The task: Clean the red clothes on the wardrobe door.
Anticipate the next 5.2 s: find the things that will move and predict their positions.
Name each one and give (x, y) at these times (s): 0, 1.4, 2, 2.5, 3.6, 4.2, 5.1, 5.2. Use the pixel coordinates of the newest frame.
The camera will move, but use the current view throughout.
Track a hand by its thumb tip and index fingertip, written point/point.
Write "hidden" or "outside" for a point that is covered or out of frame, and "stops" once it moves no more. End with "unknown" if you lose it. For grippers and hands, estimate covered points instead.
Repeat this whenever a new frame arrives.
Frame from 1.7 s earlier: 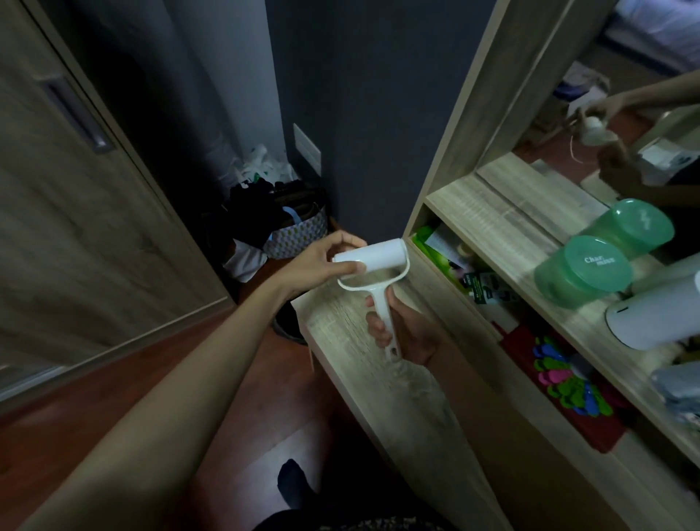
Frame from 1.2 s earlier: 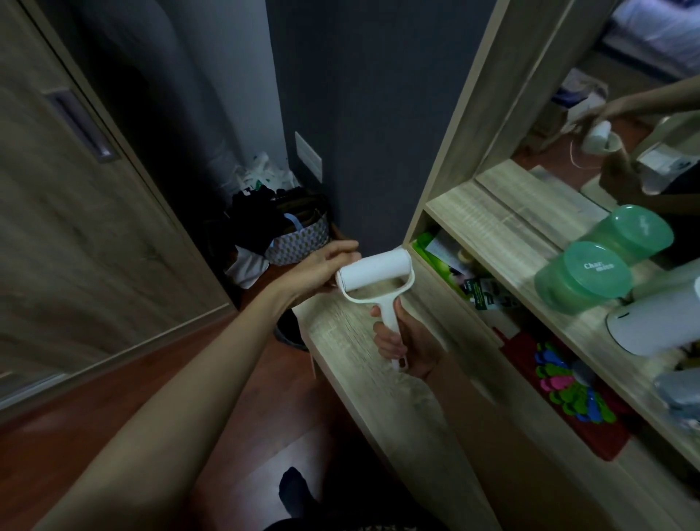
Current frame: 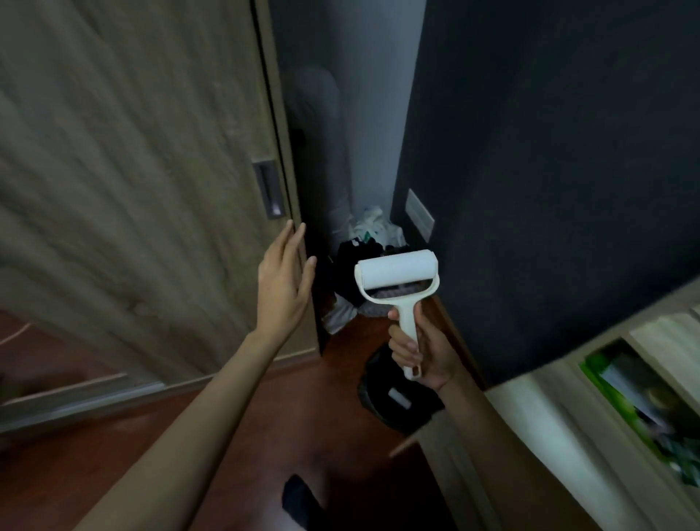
white lint roller: (402, 296) (275, 191) (207, 189) (126, 185) (13, 170) (4, 171) (14, 149) outside
wooden sliding wardrobe door: (142, 186) (75, 96) outside outside outside outside outside outside
left hand: (310, 257)/(299, 225) (249, 191)/(188, 137) (149, 202)/(76, 152) (65, 215)/outside outside outside outside outside
right hand: (405, 305)/(379, 318) (277, 198)/(256, 210) (207, 196)/(183, 207) (124, 194)/(94, 204) (14, 186)/outside (4, 188)/outside (15, 165)/outside outside

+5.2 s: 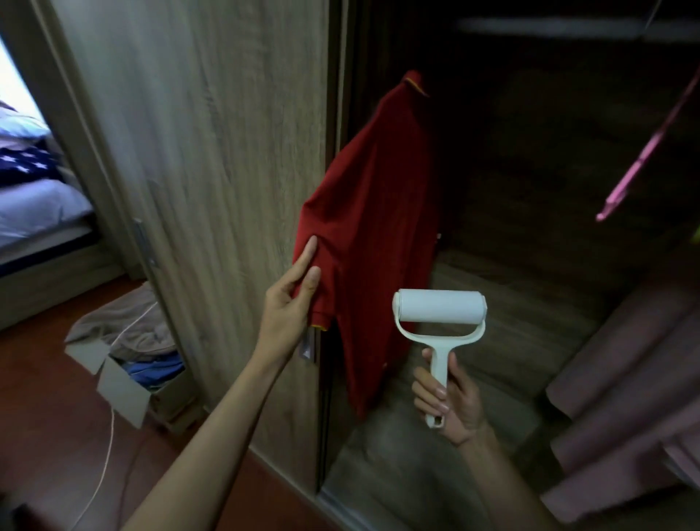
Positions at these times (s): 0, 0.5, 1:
white lint roller: (440, 338) (370, 270) (308, 234)
red polo shirt with yellow trim: (377, 230) (355, 230) (359, 220)
left hand: (321, 270)/(315, 239) (239, 212)/(241, 183) (202, 167)/(209, 146)
right hand: (425, 349)/(396, 348) (362, 282)/(330, 289) (309, 244)/(282, 259)

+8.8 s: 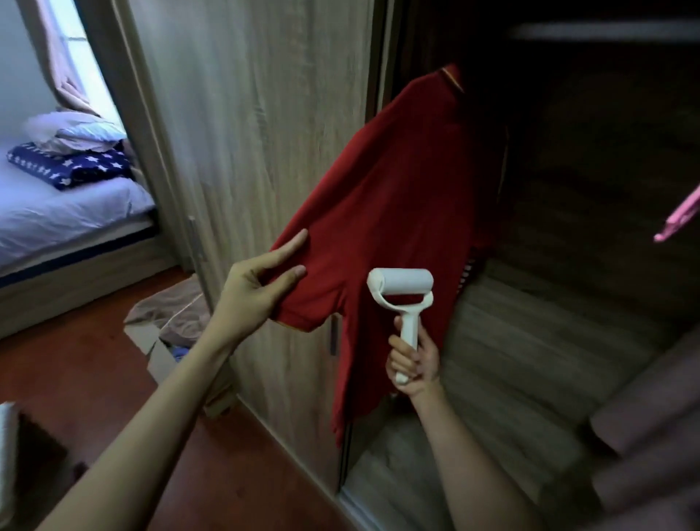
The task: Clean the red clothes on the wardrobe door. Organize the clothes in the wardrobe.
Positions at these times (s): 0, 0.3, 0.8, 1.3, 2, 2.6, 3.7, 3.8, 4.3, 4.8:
white lint roller: (407, 307) (448, 346) (493, 421) outside hidden hidden hidden hidden hidden hidden
red polo shirt with yellow trim: (394, 230) (403, 240) (406, 263) (474, 95) stops
left hand: (302, 269)/(299, 227) (347, 316)/(354, 285) (382, 362)/(399, 339) outside unknown
right hand: (402, 315)/(374, 312) (440, 357)/(410, 350) (497, 427)/(461, 410) outside unknown

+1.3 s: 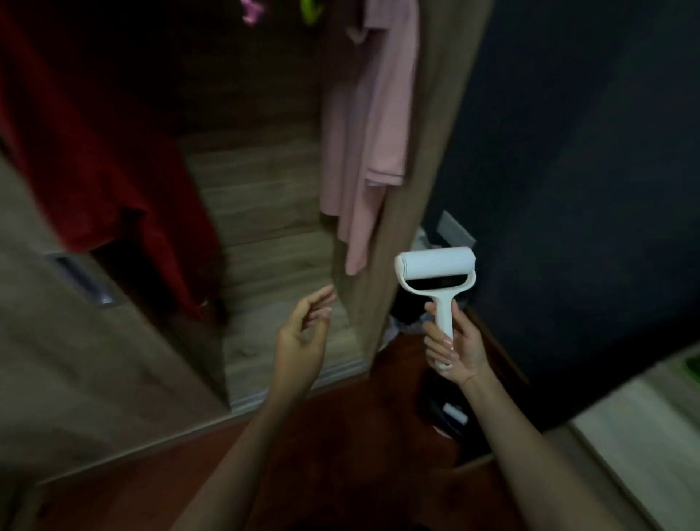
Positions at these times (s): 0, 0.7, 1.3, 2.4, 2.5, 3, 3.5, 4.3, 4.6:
white lint roller: (441, 291) outside outside outside outside hidden hidden hidden hidden
left hand: (329, 312)/(334, 290) (697, 462)/(671, 442) (680, 487)/(671, 452) (579, 303)/(587, 288) (545, 245)/(554, 228) outside unknown
right hand: (435, 302)/(407, 307) outside outside (661, 322)/(667, 302) (609, 259)/(613, 240) outside outside outside outside

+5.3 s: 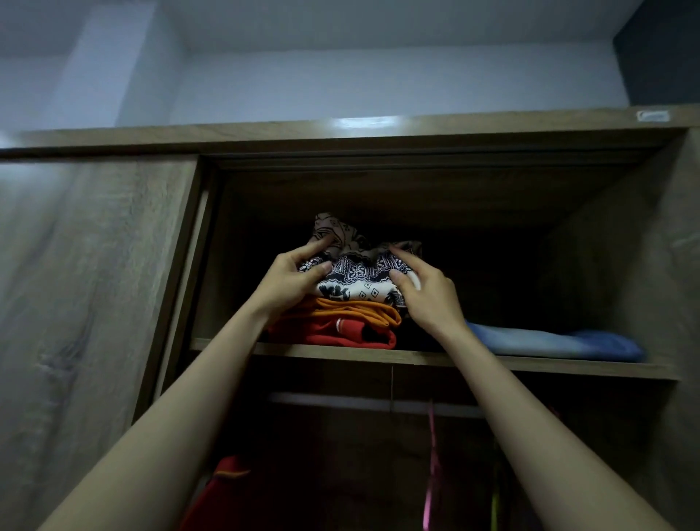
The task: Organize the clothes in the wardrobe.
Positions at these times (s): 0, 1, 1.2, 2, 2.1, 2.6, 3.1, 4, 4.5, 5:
folded black-and-white patterned clothes: (359, 268) (523, 297) (529, 298) (538, 305) stops
orange T-shirt: (345, 311) (345, 311) (345, 311) (345, 311) (330, 303) (324, 295) (333, 286) (338, 288) (318, 248) outside
left hand: (330, 267)/(329, 237) (491, 298)/(479, 260) (490, 305)/(484, 262) (304, 298)/(298, 265) (301, 304)/(297, 274) (296, 290)/(304, 289) (308, 267)/(315, 264) (318, 274)/(327, 267) (290, 219)/(297, 161) outside/(317, 458)
right hand: (393, 268)/(394, 243) (565, 290)/(564, 266) (571, 299)/(574, 269) (394, 293)/(406, 275) (383, 296)/(399, 278) (360, 294)/(367, 277) (365, 287)/(369, 276) (366, 278)/(364, 269) (415, 199)/(398, 175) outside/(481, 494)

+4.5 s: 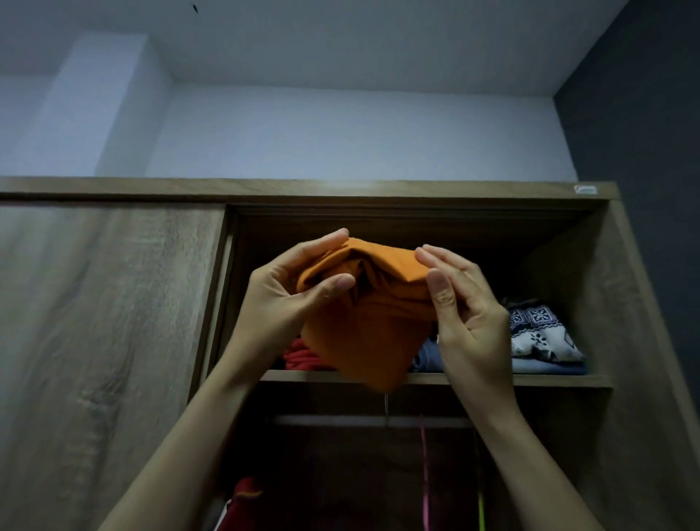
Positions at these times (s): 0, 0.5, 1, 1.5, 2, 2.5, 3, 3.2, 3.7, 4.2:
orange T-shirt: (370, 307) outside outside outside outside hidden outside outside outside outside
left hand: (346, 283)/(344, 236) outside/(392, 458) outside outside outside outside outside outside outside outside
right hand: (439, 273)/(420, 250) outside/(499, 472) outside outside outside outside outside outside outside outside

